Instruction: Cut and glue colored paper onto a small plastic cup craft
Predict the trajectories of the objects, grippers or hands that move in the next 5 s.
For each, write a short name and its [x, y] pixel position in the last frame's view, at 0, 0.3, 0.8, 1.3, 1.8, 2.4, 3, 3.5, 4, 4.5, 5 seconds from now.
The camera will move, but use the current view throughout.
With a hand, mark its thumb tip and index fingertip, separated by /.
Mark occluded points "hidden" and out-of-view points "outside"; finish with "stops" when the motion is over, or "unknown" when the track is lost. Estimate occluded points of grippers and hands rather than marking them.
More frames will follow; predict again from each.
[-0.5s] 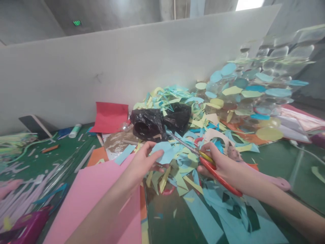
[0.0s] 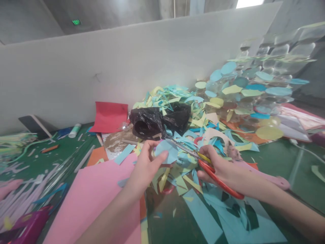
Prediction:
scissors with red and yellow handles: [200, 158] [200, 160] [200, 156] [202, 155] [200, 158] [202, 155] [197, 156] [188, 147] stops
small clear plastic cup craft with blue paper disc: [166, 152] [165, 151] [170, 156] [164, 152] [160, 150] [167, 151] [173, 152] [186, 164] stops
left hand: [168, 149]/[162, 148] [168, 149]/[160, 146] [171, 152]/[164, 149] [165, 147]/[161, 145] [163, 146]/[157, 144] [170, 151]/[162, 146] [177, 156]/[167, 144] [181, 159]/[181, 151] [170, 150]/[174, 153] [171, 153]/[176, 153] [175, 157]/[175, 170]

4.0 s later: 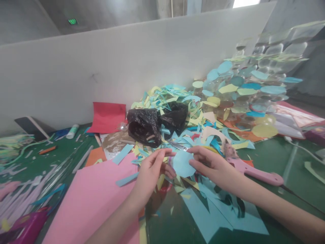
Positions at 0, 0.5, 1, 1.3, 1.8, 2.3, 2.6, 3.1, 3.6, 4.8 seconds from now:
small clear plastic cup craft with blue paper disc: [182, 164] [183, 164] [183, 165] [184, 163] [188, 153] [191, 151] [185, 163] [185, 174] [186, 176] [187, 177]
left hand: [167, 149]/[172, 153] [169, 152]/[174, 152] [172, 156]/[172, 169] [171, 156]/[162, 174] [156, 147]/[156, 169] [151, 152]/[150, 145] [173, 168]/[173, 159] [191, 191]/[185, 174] [187, 189]/[185, 175] [182, 191]/[182, 178]
right hand: [189, 160]/[185, 156] [190, 159]/[186, 156] [190, 160]/[187, 156] [190, 158]/[188, 155] [198, 146]/[192, 146] [203, 143]/[196, 144] [191, 155]/[187, 155] [188, 162]/[184, 160] [188, 167]/[182, 163] [185, 176]/[180, 165]

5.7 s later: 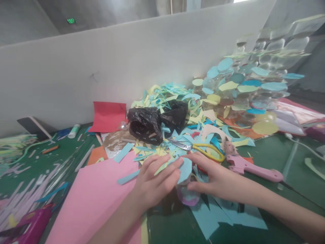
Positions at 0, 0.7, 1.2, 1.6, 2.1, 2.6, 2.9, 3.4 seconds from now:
small clear plastic cup craft with blue paper disc: [186, 179] [193, 152] [199, 139] [202, 137] [201, 140] [199, 140] [195, 146] [200, 140]
left hand: [173, 175]/[179, 176] [162, 163]/[166, 150] [163, 162]/[168, 150] [163, 161]/[168, 151] [163, 162]/[170, 155] [172, 164]/[176, 161] [187, 167]/[190, 166] [173, 156]/[173, 166]
right hand: [187, 188]/[179, 165] [193, 159]/[188, 145] [200, 145]/[201, 139] [200, 142]/[197, 135] [202, 141]/[192, 137] [197, 145]/[192, 136] [193, 152]/[189, 136] [196, 147]/[193, 135]

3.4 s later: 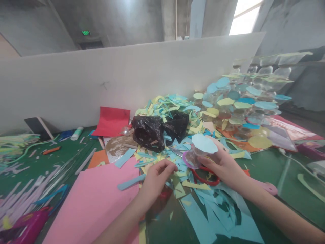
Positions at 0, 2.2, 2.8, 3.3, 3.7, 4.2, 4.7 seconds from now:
pink paper sheet: [97, 205] [97, 205] [97, 205] [97, 205] [97, 205] [97, 205] [95, 221]
left hand: [175, 163]/[174, 174] [170, 164]/[164, 175] [147, 150]/[147, 143] [121, 172]/[118, 167] [124, 165]/[123, 160] outside/[99, 220] outside/[103, 221]
right hand: [197, 156]/[194, 145] [239, 77]/[240, 78] [189, 176]/[183, 178] [197, 174]/[193, 177] [194, 184]/[193, 187] [196, 189]/[196, 191] [197, 186]/[196, 189]

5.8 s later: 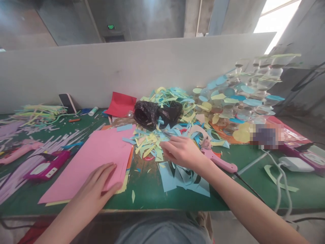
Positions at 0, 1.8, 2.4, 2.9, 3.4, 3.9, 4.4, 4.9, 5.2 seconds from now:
pink paper sheet: [94, 163] [127, 143] [137, 145] [136, 144] [132, 150] [133, 145] [131, 144] [129, 144] [127, 143]
left hand: [118, 181]/[116, 167] [103, 158]/[103, 151] [134, 168]/[138, 156] [143, 169]/[141, 156] [115, 153]/[120, 155] [121, 161]/[120, 146] [119, 160]/[118, 146] [118, 158]/[117, 147] [111, 155]/[113, 144]
right hand: [166, 147]/[167, 151] [166, 145]/[156, 135] [154, 164]/[151, 150] [155, 157]/[155, 159] [150, 171]/[148, 171] [162, 151]/[162, 159] [165, 147]/[162, 151] [165, 146]/[165, 154] [163, 142]/[161, 147]

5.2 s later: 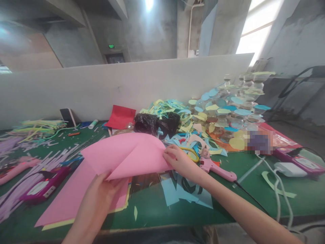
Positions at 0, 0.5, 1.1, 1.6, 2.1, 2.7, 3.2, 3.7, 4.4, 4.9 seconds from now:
pink paper sheet: [129, 156] [135, 159] [134, 181] [131, 175] [138, 177] [141, 174] [150, 174] [153, 178] [146, 175] [125, 167]
left hand: [114, 169]/[115, 158] [123, 168]/[120, 157] [113, 169]/[117, 166] [115, 168]/[115, 165] [119, 167]/[126, 166] [138, 172]/[132, 165] [150, 183]/[143, 172] [162, 191]/[156, 182] [134, 172]/[130, 165] [121, 169]/[116, 164]
right hand: [164, 154]/[162, 159] [164, 160]/[158, 148] [156, 164]/[156, 153] [156, 166]/[154, 159] [157, 164]/[166, 172] [157, 160]/[166, 170] [161, 152]/[172, 163] [163, 148]/[173, 162] [160, 158]/[174, 168] [155, 182]/[161, 185]

